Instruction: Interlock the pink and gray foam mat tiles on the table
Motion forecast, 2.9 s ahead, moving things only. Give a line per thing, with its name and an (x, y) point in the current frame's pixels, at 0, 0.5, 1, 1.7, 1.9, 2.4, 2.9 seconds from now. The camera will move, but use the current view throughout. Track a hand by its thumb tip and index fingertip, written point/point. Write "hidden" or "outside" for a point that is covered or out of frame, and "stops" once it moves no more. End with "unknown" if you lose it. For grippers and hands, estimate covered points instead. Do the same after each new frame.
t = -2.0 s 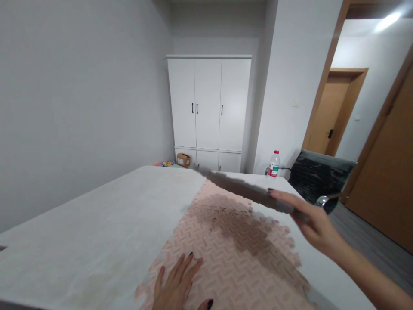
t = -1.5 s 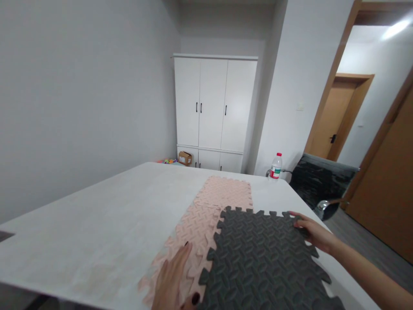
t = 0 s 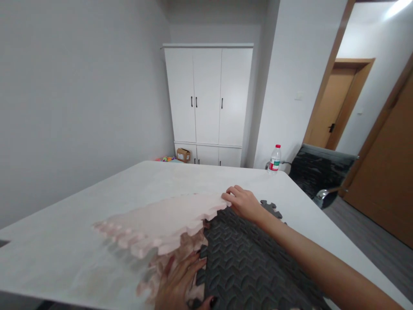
gray foam mat tile: (255, 261) (255, 261) (255, 261) (255, 261) (255, 261) (255, 261) (233, 297)
pink foam mat tile: (165, 221) (216, 246) (188, 248) (255, 154) (288, 150) (283, 248) (271, 242)
pink foam mat tile: (181, 257) (181, 257) (181, 257) (181, 257) (181, 257) (181, 257) (214, 246)
right hand: (233, 202)/(225, 199) (246, 190)/(238, 189) (223, 224)/(221, 222) (241, 174)/(241, 176) (257, 163)/(258, 166) (329, 263)/(315, 257) (297, 251)/(289, 235)

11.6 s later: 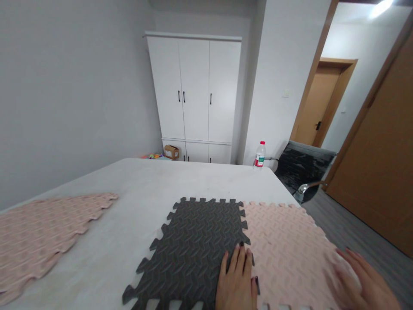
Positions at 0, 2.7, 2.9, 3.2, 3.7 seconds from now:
gray foam mat tile: (197, 245) (208, 236) stops
pink foam mat tile: (42, 232) (225, 151) (279, 176) (273, 184) (266, 184)
left hand: (251, 280)/(253, 252) (195, 174)/(196, 176) (241, 182)/(242, 182) (247, 194)/(245, 195) (249, 197)/(244, 196)
right hand: (339, 278)/(336, 258) (304, 193)/(288, 194) unknown

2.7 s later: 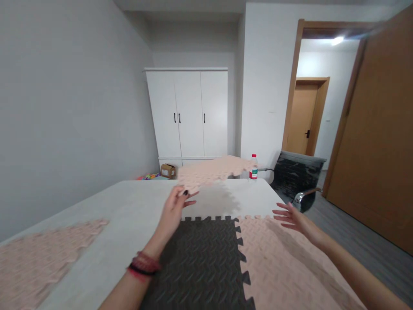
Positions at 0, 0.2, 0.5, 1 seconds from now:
pink foam mat tile: (213, 170) (262, 188) (262, 196) (257, 196)
left hand: (185, 193)/(186, 195) (231, 196)/(232, 197) (240, 208)/(239, 209) (243, 210)/(239, 211)

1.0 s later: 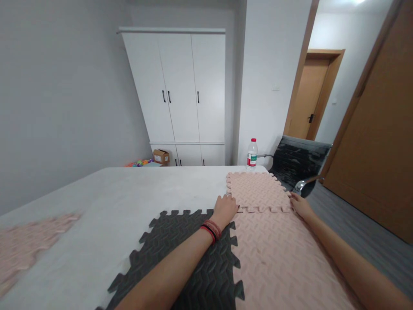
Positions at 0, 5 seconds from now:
right hand: (292, 198)/(288, 192) (269, 211)/(286, 216)

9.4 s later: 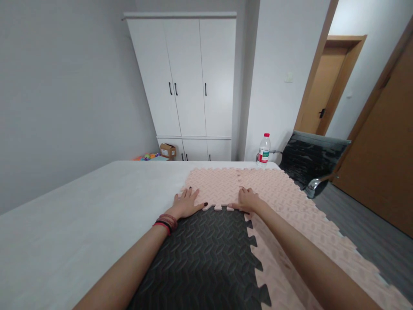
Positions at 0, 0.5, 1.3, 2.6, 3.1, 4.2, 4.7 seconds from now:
left hand: (206, 203)/(199, 190) (200, 197)/(198, 190) (201, 203)/(199, 191) (204, 207)/(199, 193) (205, 206)/(201, 193) (244, 188)/(242, 180) (244, 182)/(242, 178)
right hand: (230, 203)/(239, 191) (229, 203)/(240, 190) (225, 202)/(233, 193) (216, 205)/(232, 192) (297, 203)/(298, 196) (298, 202)/(303, 194) (299, 202)/(303, 194)

